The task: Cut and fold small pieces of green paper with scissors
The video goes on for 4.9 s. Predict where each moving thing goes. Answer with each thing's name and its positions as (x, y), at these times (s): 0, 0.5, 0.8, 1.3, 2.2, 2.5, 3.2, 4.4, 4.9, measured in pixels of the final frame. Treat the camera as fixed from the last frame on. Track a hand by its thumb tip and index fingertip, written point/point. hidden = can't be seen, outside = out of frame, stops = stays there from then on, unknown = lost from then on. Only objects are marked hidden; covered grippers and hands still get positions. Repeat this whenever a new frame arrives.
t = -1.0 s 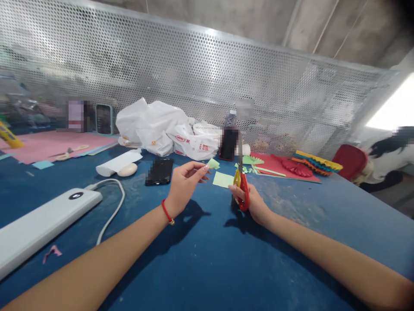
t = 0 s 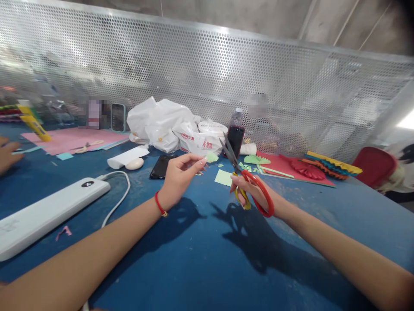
scissors with red and yellow handles: (241, 175) (239, 185) (236, 190) stops
left hand: (208, 161)/(206, 164) (208, 160)/(206, 164) (212, 164)/(209, 169) stops
right hand: (231, 177)/(232, 194) (226, 194)/(244, 208) (225, 203)/(244, 213) (225, 198)/(244, 214) (225, 198)/(233, 210) (225, 198)/(236, 212) (225, 198)/(240, 211) (224, 199)/(244, 211) (223, 197)/(236, 212)

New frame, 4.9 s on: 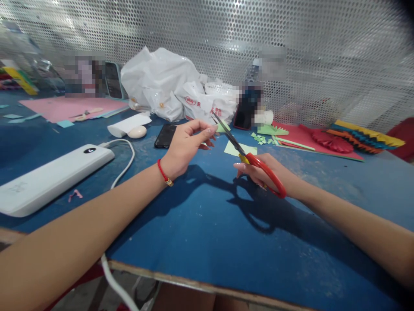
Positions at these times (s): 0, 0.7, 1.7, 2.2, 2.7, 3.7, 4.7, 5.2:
scissors with red and yellow handles: (246, 157) (246, 157) (246, 158) (246, 157) (244, 157) (239, 151) stops
small folded green paper piece: (222, 128) (221, 127) (221, 128) (219, 128) (218, 128) (234, 169) (234, 177) (232, 174)
left hand: (221, 127)/(215, 134) (220, 127)/(214, 136) (221, 127)/(214, 135) (222, 127)/(214, 135) (221, 127)/(215, 135) (241, 166)/(229, 172) (247, 169)/(231, 176) (246, 167)/(231, 174)
right hand: (234, 166)/(247, 181) (233, 170)/(241, 180) (234, 169)/(252, 180) (234, 170)/(250, 179) (234, 169)/(242, 179) (240, 172)/(235, 171) (246, 177)/(238, 180) (240, 175)/(234, 177)

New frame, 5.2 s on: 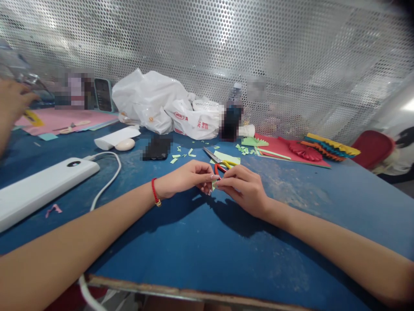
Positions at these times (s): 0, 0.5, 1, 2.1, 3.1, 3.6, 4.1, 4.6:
small folded green paper piece: (214, 184) (216, 178) (218, 180) (217, 183) (219, 191) (220, 188) (219, 192) (218, 178)
left hand: (225, 177)/(214, 184) (225, 174)/(214, 180) (224, 168)/(216, 181) (219, 177)/(214, 186) (225, 184)/(215, 193) (223, 183)/(216, 191) (226, 184)/(218, 192) (223, 175)/(215, 183)
right hand: (221, 185)/(216, 187) (220, 180)/(218, 181) (217, 181)/(223, 180) (216, 187)/(217, 193) (212, 197)/(215, 202) (215, 190)/(222, 206) (211, 196)/(219, 207) (217, 183)/(225, 197)

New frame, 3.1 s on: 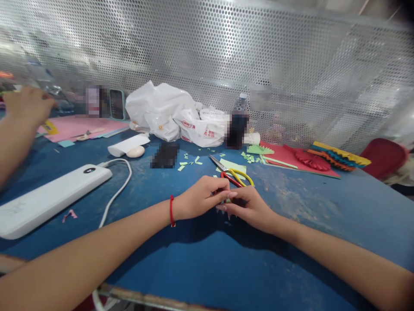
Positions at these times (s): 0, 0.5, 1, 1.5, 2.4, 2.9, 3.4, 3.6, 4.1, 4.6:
small folded green paper piece: (227, 200) (228, 197) (227, 201) (227, 188) (226, 185) hidden hidden hidden (218, 297) hidden
left hand: (234, 193)/(223, 202) (231, 192)/(224, 200) (234, 194)/(226, 201) (232, 184)/(223, 192) (225, 179)/(230, 176) (233, 201)/(241, 171) (232, 186)/(214, 142) (228, 180)/(212, 150) (242, 248)/(271, 220) (225, 202)/(238, 175)
right hand: (221, 206)/(223, 211) (223, 199)/(230, 215) (219, 206)/(227, 217) (226, 193)/(233, 207) (228, 185)/(229, 193) (230, 181)/(231, 178) (232, 178)/(237, 155) (234, 177)/(237, 157) (215, 284)/(205, 285) (217, 209)/(204, 210)

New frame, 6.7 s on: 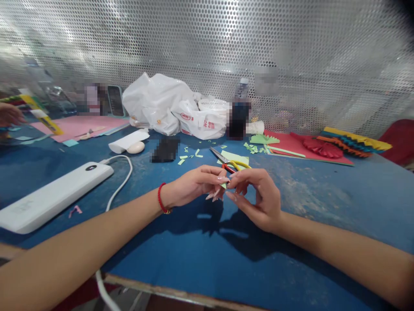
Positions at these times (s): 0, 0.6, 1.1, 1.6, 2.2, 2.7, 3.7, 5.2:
small folded green paper piece: (224, 185) (226, 183) (221, 184) (221, 185) (222, 186) (223, 190) hidden (235, 191)
left hand: (226, 183)/(220, 188) (229, 180)/(220, 190) (220, 185)/(218, 193) (221, 189)/(218, 194) (225, 191)/(221, 200) (226, 199)/(223, 206) (231, 203)/(228, 205) (240, 199)/(231, 201)
right hand: (232, 194)/(235, 180) (233, 184)/(229, 186) (226, 184)/(224, 187) (222, 186)/(224, 189) (224, 185)/(226, 188) (223, 188)/(231, 189) (224, 189)/(230, 201) (235, 171)/(237, 163)

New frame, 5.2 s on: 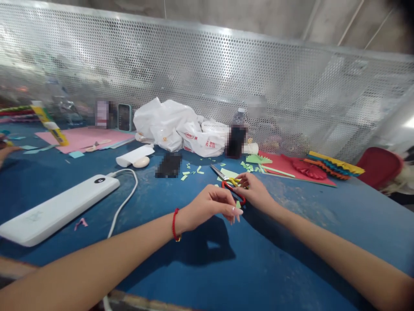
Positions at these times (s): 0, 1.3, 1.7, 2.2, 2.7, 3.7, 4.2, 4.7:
scissors with red and yellow handles: (229, 182) (248, 168) (245, 184) (243, 193) (243, 194) (241, 193) (243, 191) (246, 178)
small folded green paper piece: (238, 206) (218, 170) (216, 170) (219, 175) (216, 171) stops
left hand: (242, 212)/(235, 215) (222, 175)/(217, 182) (222, 173)/(217, 179) (225, 180)/(218, 186) (221, 177)/(218, 181) (222, 175)/(217, 181) (219, 178)/(216, 180) (219, 178)/(215, 181)
right hand: (235, 188)/(236, 181) (259, 176)/(246, 190) (246, 188)/(247, 205) (242, 200)/(252, 213) (242, 200)/(251, 213) (234, 197)/(255, 213) (237, 196)/(260, 211) (236, 186)/(254, 194)

